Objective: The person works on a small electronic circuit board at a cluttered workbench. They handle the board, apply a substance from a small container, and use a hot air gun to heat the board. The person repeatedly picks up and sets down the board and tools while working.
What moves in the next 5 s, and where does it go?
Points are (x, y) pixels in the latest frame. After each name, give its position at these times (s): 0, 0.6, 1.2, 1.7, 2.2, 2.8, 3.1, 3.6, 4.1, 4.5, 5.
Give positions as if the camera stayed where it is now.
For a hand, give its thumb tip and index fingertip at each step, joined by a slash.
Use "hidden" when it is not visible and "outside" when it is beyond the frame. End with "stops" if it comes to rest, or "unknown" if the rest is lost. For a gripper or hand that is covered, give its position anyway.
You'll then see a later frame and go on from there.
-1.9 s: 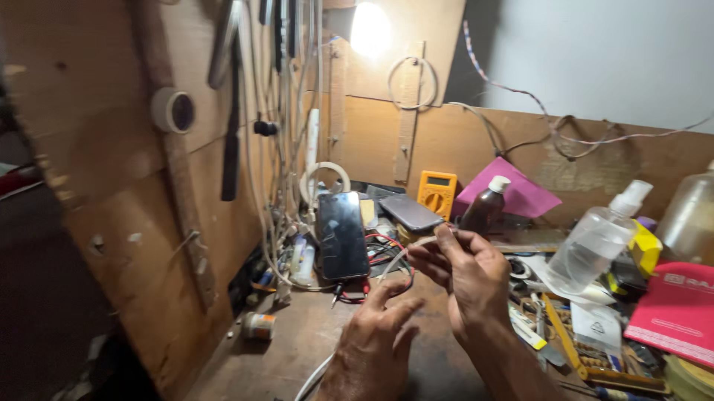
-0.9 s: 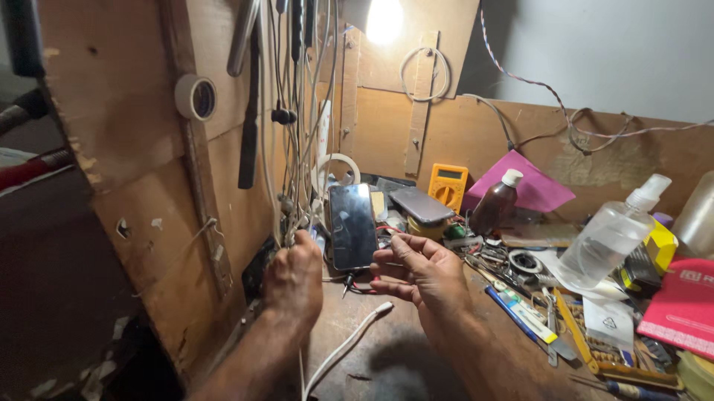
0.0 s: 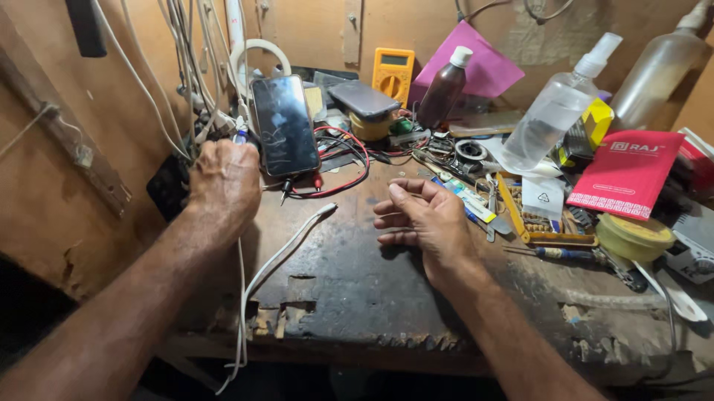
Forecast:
white charging cable: (241, 262) (237, 206) stops
small phone circuit board: hidden hidden hidden hidden hidden outside outside (489, 204) (412, 205) stops
left hand: (241, 173)/(241, 169) (420, 193)/(399, 196) (524, 200)/(528, 145) (507, 222)/(514, 180) (503, 227)/(495, 189) (479, 223)/(478, 192) (486, 219)/(479, 188) (445, 161)/(468, 191) (399, 203)/(410, 196) (401, 197)/(401, 191) (400, 180)/(399, 170)
right hand: (397, 187)/(391, 188) (453, 173)/(447, 170) outside (663, 179)/(682, 187) (678, 166)/(699, 175) outside outside (522, 188)/(510, 193) (437, 181)/(432, 183) (428, 171)/(418, 173) (416, 188)/(407, 183)

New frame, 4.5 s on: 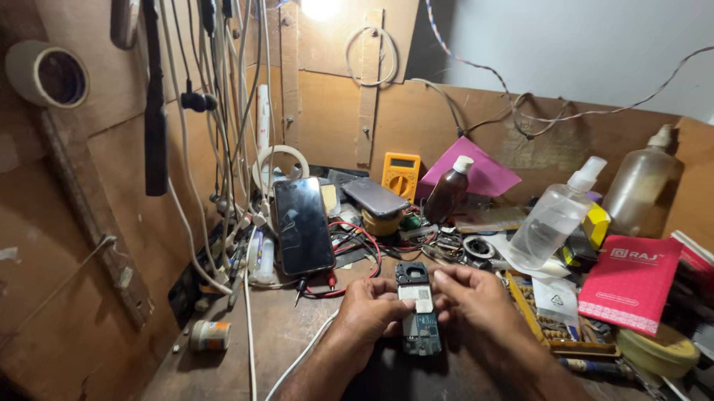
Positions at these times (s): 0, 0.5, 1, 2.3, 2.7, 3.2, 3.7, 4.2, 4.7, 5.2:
small phone circuit board: (417, 306) (418, 308) (405, 283) (398, 286) stops
old cleaning toothbrush: (472, 269) (472, 269) (472, 269) (453, 272) (472, 252) (444, 295) (456, 284) (427, 296) (428, 309) (433, 295)
left hand: (411, 301)/(411, 293) (410, 285)/(408, 272) (393, 283)/(366, 246) (403, 300)/(378, 259) (405, 299)/(382, 269) (405, 300)/(382, 271) (401, 302)/(379, 276) (394, 300)/(367, 252) (396, 297)/(371, 255) (394, 301)/(370, 261)
right hand: (437, 275)/(426, 275) (426, 292)/(416, 285) (425, 313)/(437, 269) (455, 281)/(470, 282) (477, 269)/(481, 243) (452, 306)/(443, 287) (455, 290)/(452, 270) (427, 303)/(427, 284) (432, 319)/(430, 298) (428, 296)/(428, 278)

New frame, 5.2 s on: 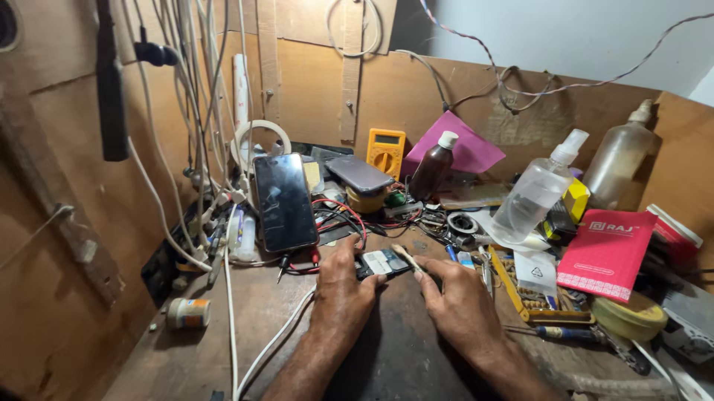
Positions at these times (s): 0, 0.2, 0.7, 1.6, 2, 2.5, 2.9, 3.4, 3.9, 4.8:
small phone circuit board: (380, 263) (379, 263) (378, 265) (393, 250) (378, 270) (391, 282) (388, 282) (393, 246) (398, 256) (394, 253)
old cleaning toothbrush: (418, 271) (410, 275) (420, 272) (455, 296) (470, 307) stops
left hand: (380, 280)/(355, 240) (381, 280)/(352, 235) (381, 282)/(352, 234) (379, 252)/(382, 245) (378, 262)/(385, 242) (391, 270)/(393, 249) (383, 269)/(391, 248) (395, 250)/(393, 223) (371, 267)/(380, 267) (373, 263)/(379, 263)
right hand: (413, 273)/(413, 256) (411, 279)/(411, 263) (420, 275)/(424, 261) (420, 271)/(428, 260) (374, 330)/(383, 277) (396, 263)/(407, 256) (405, 275)/(407, 267) (425, 256)/(417, 249) (417, 258)/(413, 246) (413, 260)/(403, 246)

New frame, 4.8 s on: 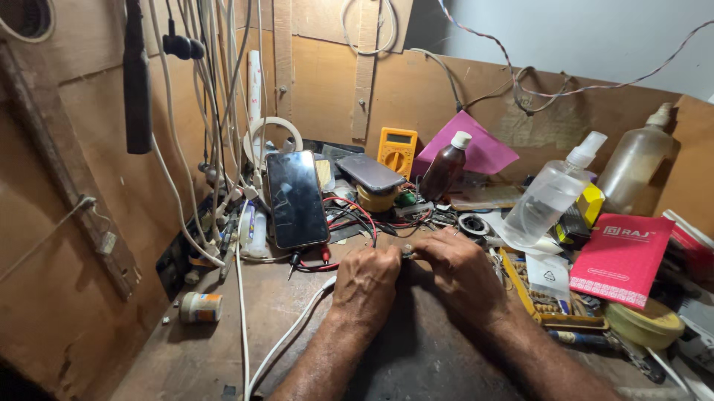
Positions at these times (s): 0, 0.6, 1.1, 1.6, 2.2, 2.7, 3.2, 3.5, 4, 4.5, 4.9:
small phone circuit board: (406, 252) (403, 253) (406, 252) (409, 265) (406, 267) (404, 265) (406, 264) (404, 264) (403, 268) (384, 267) (392, 271)
left hand: (384, 261)/(391, 262) (385, 257)/(389, 248) (382, 264)/(391, 249) (410, 284)/(394, 274) (400, 275)/(386, 237) (404, 275)/(375, 217) (405, 281)/(374, 219) (403, 279)/(375, 219) (384, 247)/(375, 221) (328, 227)/(337, 212) (326, 226)/(334, 212)
right hand: (426, 259)/(416, 245) (431, 269)/(418, 245) (426, 250)/(427, 243) (420, 274)/(413, 259) (419, 266)/(407, 237) (414, 237)/(410, 232) (407, 228)/(409, 226) (410, 235)/(410, 225) (419, 258)/(418, 246) (399, 278)/(396, 247) (411, 281)/(411, 252)

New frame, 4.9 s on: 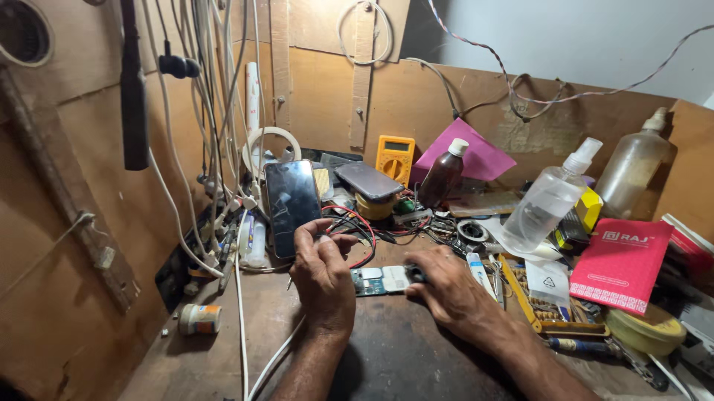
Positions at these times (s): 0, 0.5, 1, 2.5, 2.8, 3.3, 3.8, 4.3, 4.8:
small phone circuit board: (388, 280) (402, 260) (393, 266) (376, 266) (378, 267) (380, 265) (393, 273) (389, 271) (396, 278)
left hand: (321, 237)/(329, 222) (370, 258)/(354, 223) (374, 265)/(373, 239) (375, 267)/(379, 248) (375, 265)/(375, 243) (377, 268)/(377, 244) (378, 269)/(379, 244) (379, 267)/(381, 244) (392, 267)/(390, 251)
right hand: (408, 290)/(406, 260) (425, 277)/(433, 250) (402, 259)/(399, 244) (384, 260)/(380, 250) (386, 265)/(388, 253) (390, 265)/(393, 252) (389, 266)/(399, 253) (387, 266)/(386, 246) (393, 272)/(390, 256)

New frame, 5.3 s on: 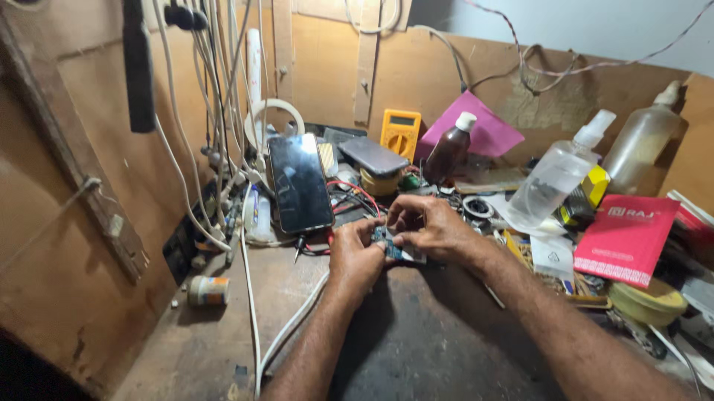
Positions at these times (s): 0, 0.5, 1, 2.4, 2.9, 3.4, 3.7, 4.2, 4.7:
small phone circuit board: (400, 248) (403, 251) (409, 257) (406, 253) (412, 252) stops
left hand: (394, 241)/(392, 224) (391, 245)/(395, 225) (394, 248)/(395, 229) (385, 246)/(389, 223) (384, 249)/(385, 224) (383, 247)/(383, 223) (385, 244)/(385, 221) (372, 229)/(385, 224) (377, 234)/(387, 227)
right hand: (396, 245)/(394, 226) (398, 248)/(391, 231) (397, 254)/(395, 229) (407, 246)/(407, 230) (458, 239)/(462, 228) (440, 245)/(448, 230) (417, 271)/(420, 234) (421, 271)/(424, 235) (422, 270)/(431, 222)

